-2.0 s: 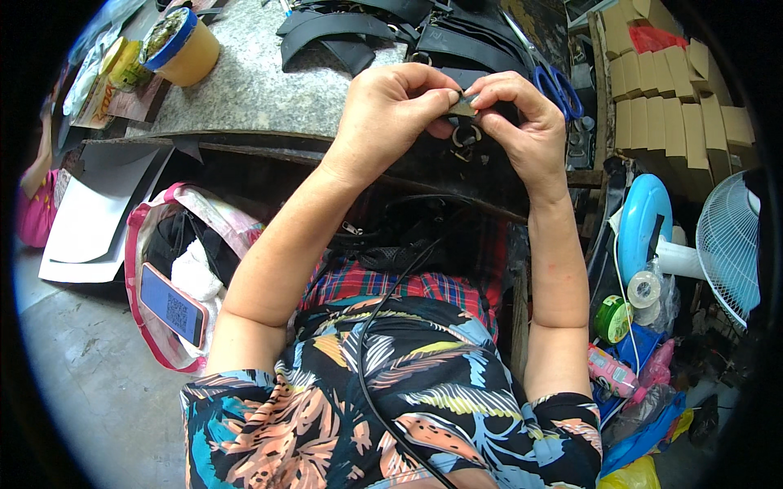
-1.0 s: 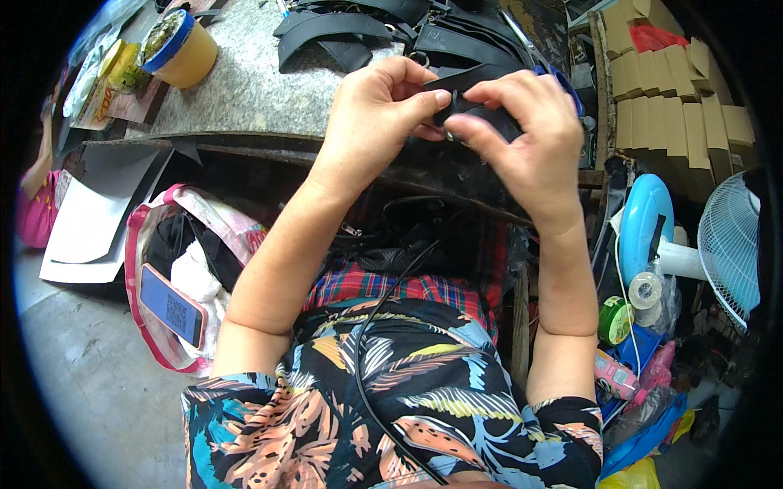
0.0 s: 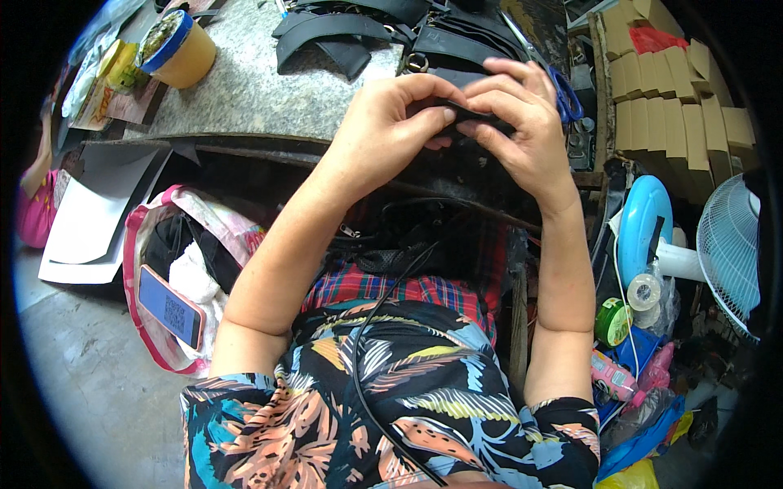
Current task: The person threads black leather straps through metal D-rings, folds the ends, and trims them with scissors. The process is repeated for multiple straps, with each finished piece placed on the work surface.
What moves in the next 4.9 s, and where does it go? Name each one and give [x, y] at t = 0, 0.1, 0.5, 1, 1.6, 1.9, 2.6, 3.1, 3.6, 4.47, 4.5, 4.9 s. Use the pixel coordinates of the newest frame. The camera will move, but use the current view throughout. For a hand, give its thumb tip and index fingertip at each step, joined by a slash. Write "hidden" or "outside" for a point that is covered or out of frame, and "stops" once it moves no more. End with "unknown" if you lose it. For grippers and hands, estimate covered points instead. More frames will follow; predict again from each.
black leather strap: [467, 114] [468, 113] [472, 112] [475, 117] [473, 85] [491, 91] [463, 87] [465, 83] [464, 83] [469, 103] [466, 101] [464, 90]
metal D-ring link with leather tabs: hidden hidden hidden hidden hidden hidden hidden hidden hidden [493, 140] [490, 139] [466, 139]
left hand: [451, 113]/[461, 103] [447, 111]/[454, 97] [457, 132]/[461, 123] [454, 109]/[462, 95] [462, 102]/[469, 111] [461, 103]/[462, 107] [459, 113]/[458, 103] [471, 121]/[477, 108] [467, 117]/[469, 105] [457, 106]/[466, 105] [453, 99]/[467, 101] [448, 86]/[455, 94]
right hand: [463, 127]/[470, 94] [462, 128]/[470, 107] [467, 119]/[473, 110] [465, 121]/[471, 104] [475, 128]/[479, 130] [471, 132]/[490, 110] [472, 123]/[485, 120] [497, 102]/[478, 108] [478, 106]/[470, 111] [508, 88]/[482, 78] [500, 88]/[474, 74] [474, 106]/[479, 103]

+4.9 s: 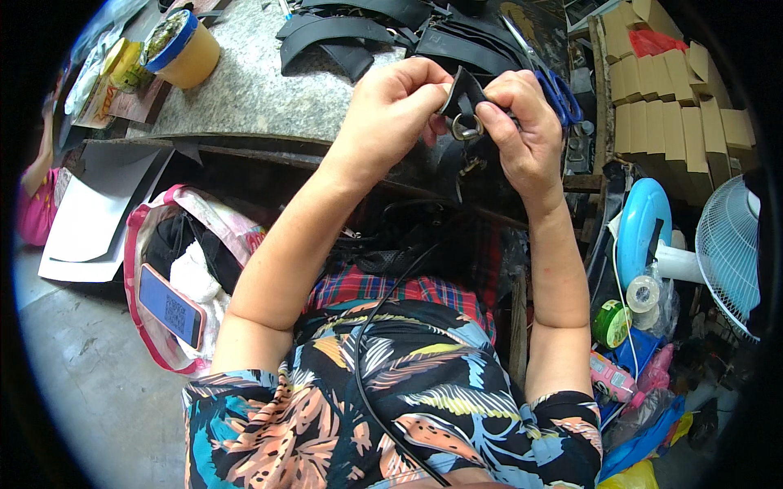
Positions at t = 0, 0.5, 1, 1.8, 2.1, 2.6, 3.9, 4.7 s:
blue-handled scissors: [544, 73] [544, 73] [544, 73] [538, 72] [581, 69] [507, 180] [505, 192] [545, 171]
black leather strap: [465, 93] [459, 84] [435, 60] [443, 66] [441, 71] [458, 74] [461, 82] [448, 96]
metal D-ring link with leather tabs: [467, 141] [479, 125] [508, 158] [508, 138] stops
left hand: [449, 88]/[456, 96] [448, 86]/[444, 82] [412, 53]/[408, 59] [412, 59]/[415, 62] [412, 64]/[414, 64] [431, 72]/[435, 71] [436, 74]/[446, 78] [447, 57]/[453, 52]
right hand: [475, 109]/[480, 106] [471, 95]/[489, 79] [511, 152]/[528, 149] [554, 108]/[563, 97] [579, 101]/[575, 88] [543, 237]/[505, 225] [513, 234]/[505, 234] [555, 218]/[592, 197]

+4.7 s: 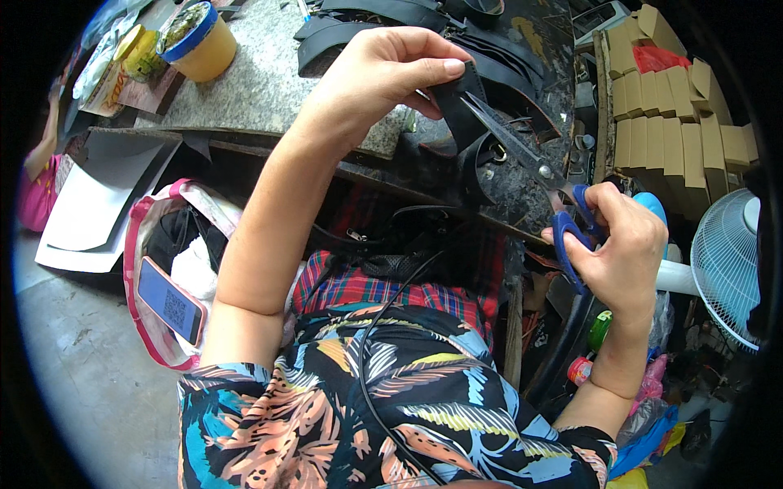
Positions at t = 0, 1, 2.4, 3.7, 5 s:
blue-handled scissors: [551, 183] [555, 194] [560, 92] stops
black leather strap: [462, 108] [448, 122] [422, 81] [389, 64] [389, 64]
black leather strap: [471, 169] [471, 169] [471, 169] [484, 150] [492, 117]
metal D-ring link with leather tabs: [504, 152] [504, 152] [504, 152] hidden [526, 163]
left hand: [464, 69]/[469, 64] [465, 91]/[473, 62] [384, 76]/[383, 49] [457, 184]/[459, 137] [447, 117]/[460, 100]
right hand: [558, 229]/[593, 209] [557, 235]/[575, 219] [565, 109]/[579, 110] [514, 163]/[520, 151] [562, 164]/[564, 161]

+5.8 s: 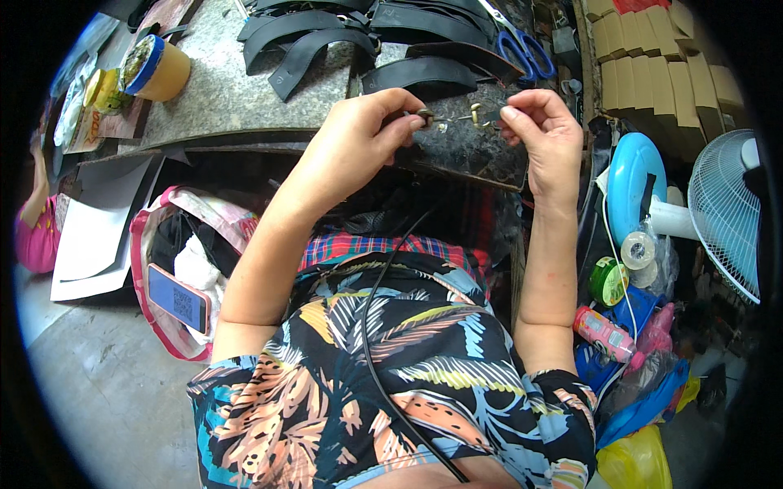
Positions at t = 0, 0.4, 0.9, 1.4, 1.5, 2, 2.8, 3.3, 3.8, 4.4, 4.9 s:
metal D-ring link with leather tabs: [455, 119] [447, 121] [416, 118] [445, 115] [449, 107] [445, 109] [435, 115] [448, 114] [449, 111] [418, 118] [435, 102]
left hand: [417, 122]/[415, 114] [395, 118]/[402, 99] [383, 119]/[398, 95] [442, 138]/[440, 98] [439, 129]/[441, 103] [443, 112]/[440, 110] [410, 131]/[420, 103] [390, 124]/[395, 107] [382, 126]/[383, 104] [394, 128]/[393, 112] [425, 104]/[424, 96]
right hand: [504, 107]/[509, 100] [491, 118]/[494, 99] [418, 132]/[419, 115] [456, 106]/[456, 93] [471, 100]/[468, 90] [465, 103]/[455, 101] [478, 107]/[477, 109] [500, 112]/[507, 111] [488, 123]/[492, 107] [436, 122]/[430, 104] [436, 114]/[446, 109]

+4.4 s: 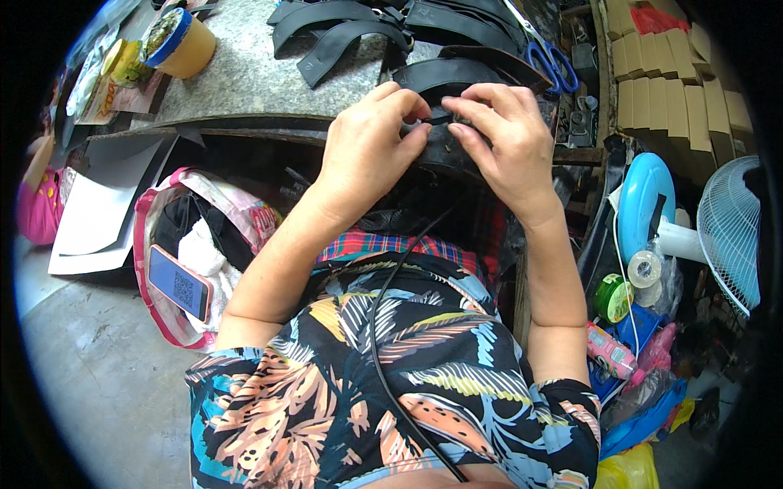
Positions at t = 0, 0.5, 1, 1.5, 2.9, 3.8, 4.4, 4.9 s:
blue-handled scissors: [538, 46] [538, 46] [538, 46] [538, 46] [482, 185] [507, 167] [541, 52] [546, 56]
metal D-ring link with leather tabs: [440, 120] [460, 103] [458, 111] [457, 113] [439, 85] [434, 91] [430, 113] [445, 121]
left hand: [421, 127]/[422, 110] [456, 105]/[455, 97] [446, 102]/[447, 98] [447, 112]/[448, 112] [422, 90]/[438, 80] [419, 93]/[432, 90] [416, 110]/[418, 94] [401, 106]/[396, 87]
right hand: [463, 125]/[459, 106] [465, 117]/[475, 112] [466, 113]/[472, 105] [462, 119]/[467, 116] [531, 243]/[486, 236] [520, 211]/[516, 213] [550, 54]/[557, 44] [482, 128]/[482, 113]

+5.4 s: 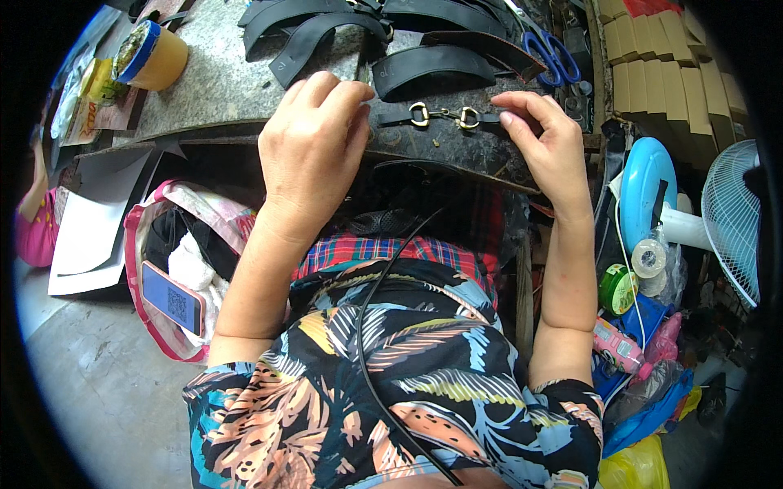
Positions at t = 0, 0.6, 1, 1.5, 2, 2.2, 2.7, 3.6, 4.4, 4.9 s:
metal D-ring link with leather tabs: [444, 116] [460, 113] [458, 117] [461, 116] [459, 116] [459, 121] [467, 119] [454, 114] [447, 115] [418, 98]
left hand: [362, 112]/[365, 96] [443, 127]/[447, 107] [442, 111]/[446, 99] [434, 120]/[441, 98] [446, 117]/[449, 100] [444, 118]/[445, 105] [444, 111]/[444, 103] [414, 122]/[428, 96] [405, 123]/[402, 108] [334, 81]/[337, 52]
right hand: [503, 118]/[499, 102] [473, 119]/[475, 98] [471, 118]/[475, 106] [484, 115]/[479, 100] [478, 120]/[479, 106] [477, 124]/[477, 110] [499, 114]/[488, 105] [493, 122]/[488, 109] [458, 117]/[455, 90] [427, 102]/[431, 96]

